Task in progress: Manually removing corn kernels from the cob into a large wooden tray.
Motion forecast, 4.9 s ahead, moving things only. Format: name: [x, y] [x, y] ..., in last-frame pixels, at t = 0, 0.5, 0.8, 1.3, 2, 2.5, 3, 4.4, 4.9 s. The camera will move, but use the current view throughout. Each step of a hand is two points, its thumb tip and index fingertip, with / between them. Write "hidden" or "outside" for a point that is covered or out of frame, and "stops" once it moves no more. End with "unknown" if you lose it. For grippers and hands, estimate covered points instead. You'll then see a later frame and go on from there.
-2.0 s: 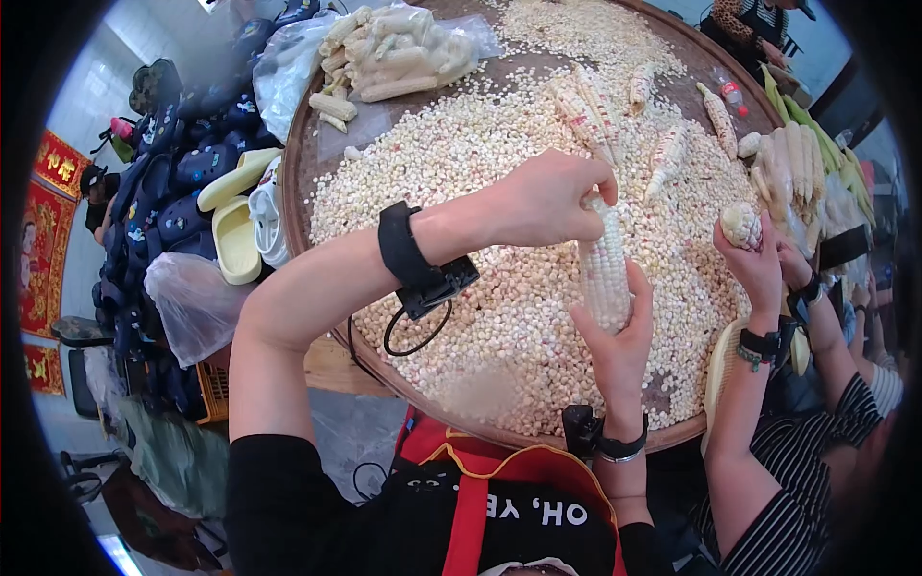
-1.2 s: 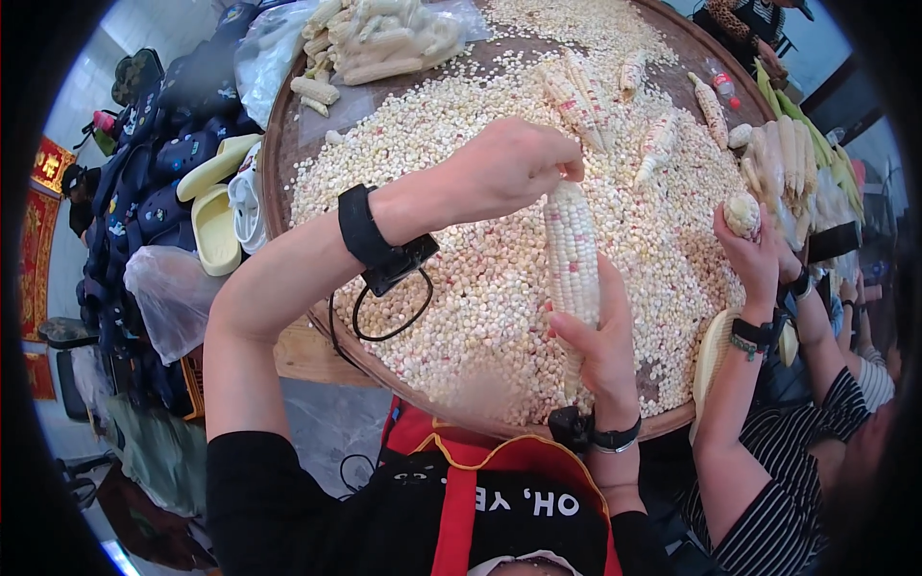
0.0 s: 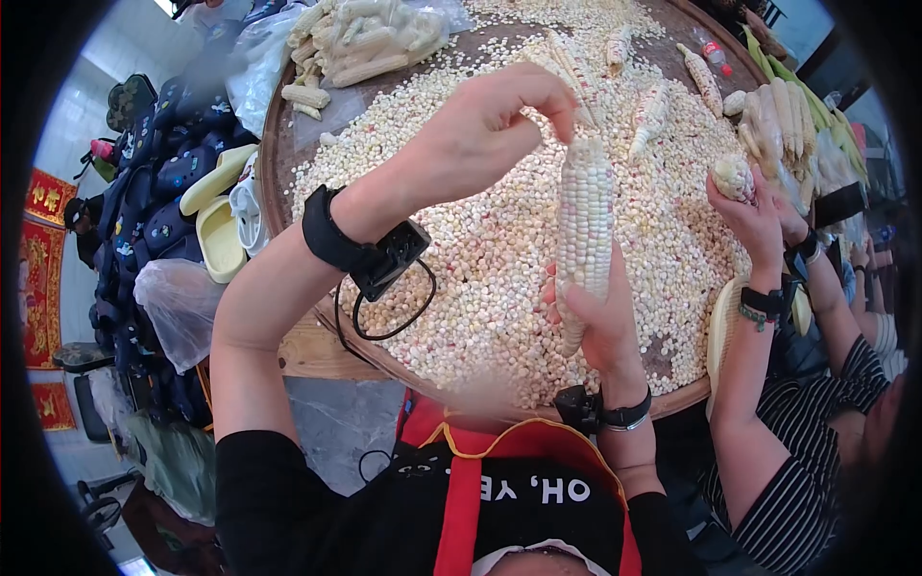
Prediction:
white corn cob with pink kernels: [585, 228] [584, 236] [581, 237] [575, 246] [568, 236] [569, 243] [564, 238] [569, 246] [574, 230]
left hand: [558, 132]/[577, 132] [575, 176]/[598, 149] [564, 180]/[591, 152] [553, 171]/[580, 164] [549, 173]/[570, 153] [555, 160]/[571, 157] [556, 169]/[563, 158] [559, 174]/[572, 152] [540, 140]/[556, 127]
right hand: [568, 283]/[576, 231] [586, 278]/[583, 230] [579, 280]/[577, 228] [573, 272]/[578, 225] [561, 277]/[579, 221] [569, 275]/[576, 226] [559, 276]/[575, 225] [568, 290]/[577, 228] [563, 285]/[591, 221]

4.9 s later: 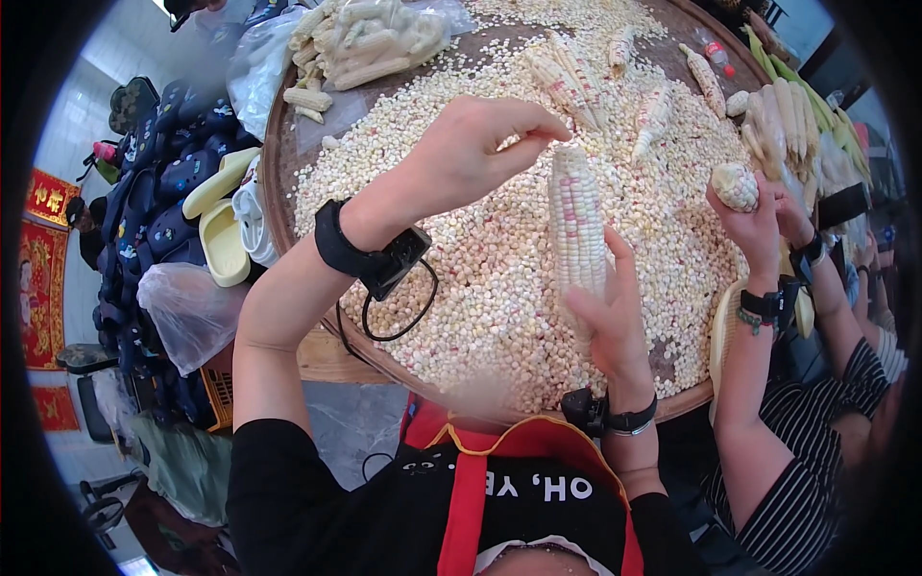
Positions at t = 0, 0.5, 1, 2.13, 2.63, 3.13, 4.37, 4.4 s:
white corn cob with pink kernels: [578, 235] [571, 248] [575, 239] [564, 251] [574, 243] [581, 247] stops
left hand: [543, 146]/[560, 132] [545, 185]/[562, 174] [537, 166]/[552, 164] [541, 185]/[568, 169] [540, 158]/[572, 151] [567, 170]/[578, 155] [572, 190]/[590, 164] [573, 189]/[590, 165]
right hand: [567, 291]/[595, 226] [562, 294]/[587, 227] [571, 296]/[584, 230] [563, 297]/[569, 236] [574, 290]/[577, 231] [578, 288]/[593, 228] [573, 296]/[571, 254] [573, 296]/[575, 249]

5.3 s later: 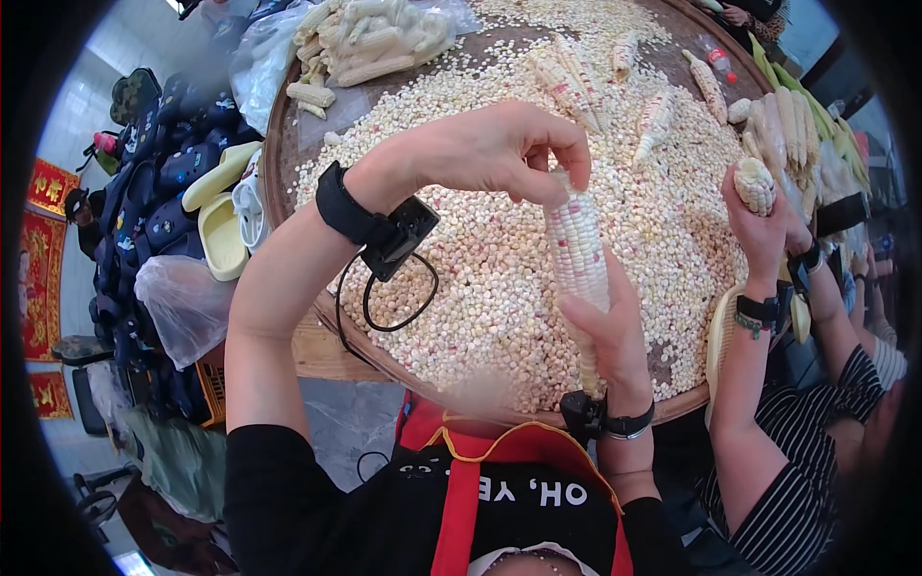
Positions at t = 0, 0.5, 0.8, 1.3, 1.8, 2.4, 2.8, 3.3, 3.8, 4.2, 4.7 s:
white corn cob with pink kernels: [578, 259] [575, 261] [582, 252] [576, 258] [570, 252] [582, 246] [588, 246] [592, 230] [600, 239] [581, 259] [596, 242]
left hand: [563, 199]/[569, 188] [554, 180]/[571, 179] [558, 160]/[583, 160] [561, 184]/[575, 175] [552, 155]/[564, 160] [566, 186]/[575, 169] [559, 204]/[578, 185] [579, 180]/[586, 172] [574, 154]/[584, 151] [587, 173]/[578, 179] [554, 154]/[575, 128]
right hand: [560, 300]/[576, 239] [560, 292]/[570, 240] [573, 284]/[576, 241] [558, 288]/[582, 229] [564, 284]/[576, 232] [556, 289]/[597, 222] [563, 292]/[602, 230] [577, 273]/[615, 219] [609, 265]/[618, 239] [594, 266]/[603, 234] [638, 268]/[600, 250]

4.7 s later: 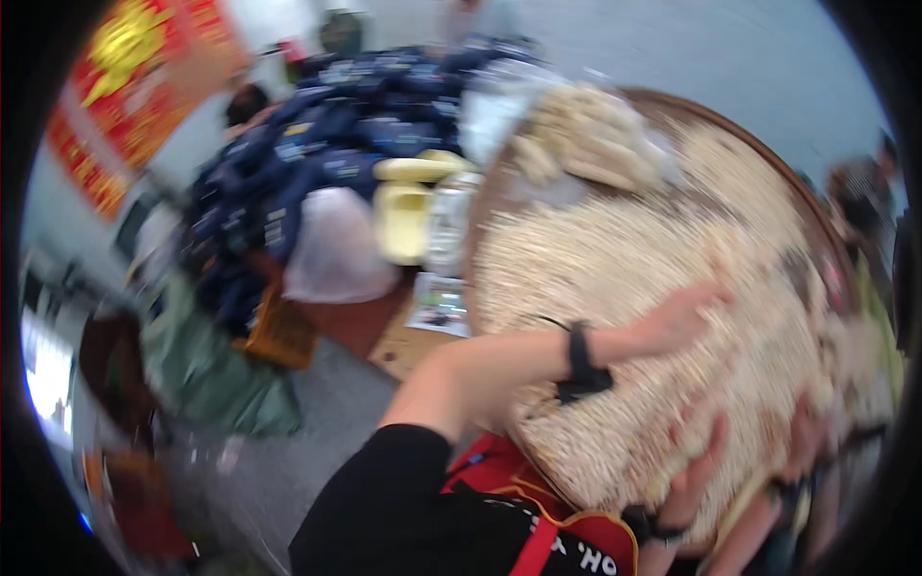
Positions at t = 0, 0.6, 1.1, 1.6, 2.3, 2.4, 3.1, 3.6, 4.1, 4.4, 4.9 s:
white corn cob with pink kernels: [702, 386] [732, 382] [719, 402] [675, 422] [731, 471] [700, 462] [671, 460] [685, 433] [717, 378] [704, 386] [676, 387]
left hand: [711, 315]/[730, 302] [705, 380]/[717, 385] [690, 346]/[699, 354] [691, 347]/[701, 349] [706, 461]/[727, 434] [684, 455]/[705, 434] [201, 429]/[219, 332] [672, 408]/[680, 404] [726, 331]/[733, 313] [719, 354]/[729, 340] [708, 327]/[709, 338]
right hand: [722, 413]/[701, 393] [746, 391]/[725, 371] [717, 417]/[719, 383] [678, 438]/[680, 396] [756, 465]/[739, 417] [729, 450]/[708, 416] [699, 448]/[684, 424] [680, 445]/[699, 404] [694, 410]/[728, 362] [692, 406]/[711, 364] [674, 401]/[675, 370]

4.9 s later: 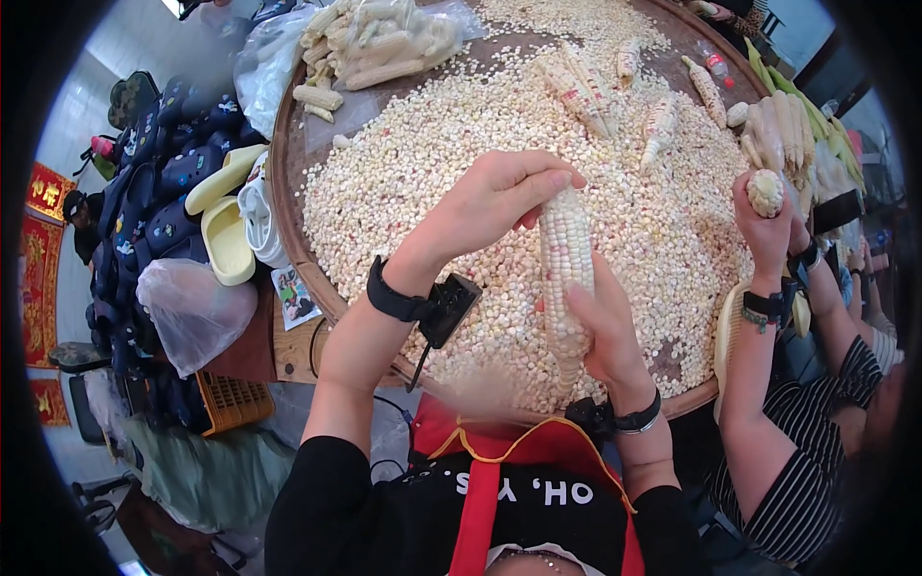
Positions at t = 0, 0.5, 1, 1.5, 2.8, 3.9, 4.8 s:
white corn cob with pink kernels: [566, 266] [575, 275] [593, 268] [612, 256] [536, 305] [596, 283] [576, 293]
left hand: [567, 178]/[582, 189] [593, 203]/[588, 194] [600, 184]/[607, 194] [615, 186]/[624, 165] [552, 220]/[564, 219] [600, 203]/[613, 195] [573, 233]/[594, 207]
right hand: [570, 285]/[563, 241] [576, 273]/[566, 240] [600, 262]/[583, 238] [622, 255]/[596, 237] [567, 255]/[522, 249] [612, 283]/[570, 249] [586, 268]/[569, 243]

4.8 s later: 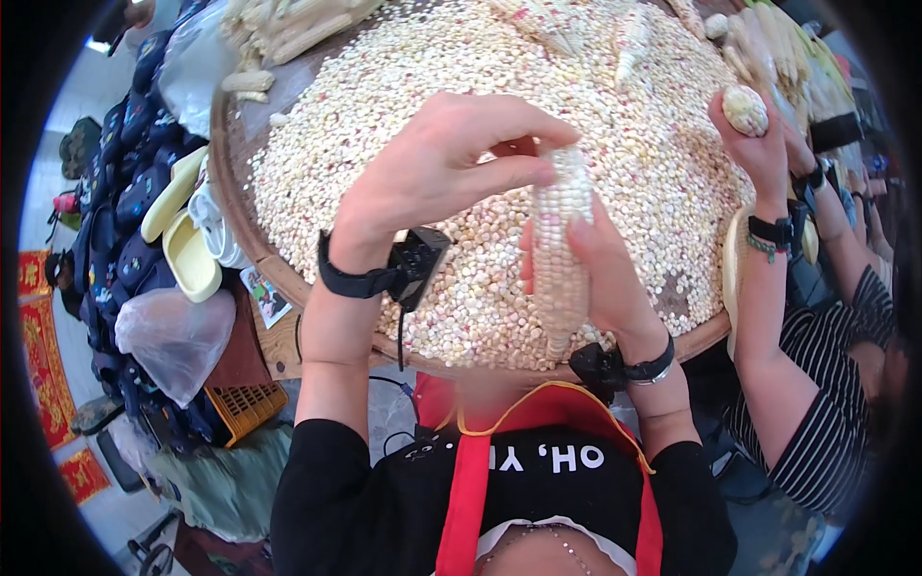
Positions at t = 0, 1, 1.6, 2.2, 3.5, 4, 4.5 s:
white corn cob with pink kernels: [562, 242] [569, 243] [565, 262] [578, 242] [606, 223] [632, 203] [592, 218]
left hand: [548, 171]/[570, 136] [554, 159]/[575, 139] [541, 178]/[574, 164] [552, 135]/[570, 124] [546, 119]/[557, 95] [617, 216]/[622, 170] [571, 143]/[584, 99]
right hand: [570, 210]/[547, 180] [603, 194]/[541, 223] [596, 191]/[532, 246] [616, 185]/[542, 189] [632, 182]/[607, 164] [650, 183]/[621, 136] [596, 227]/[556, 180]

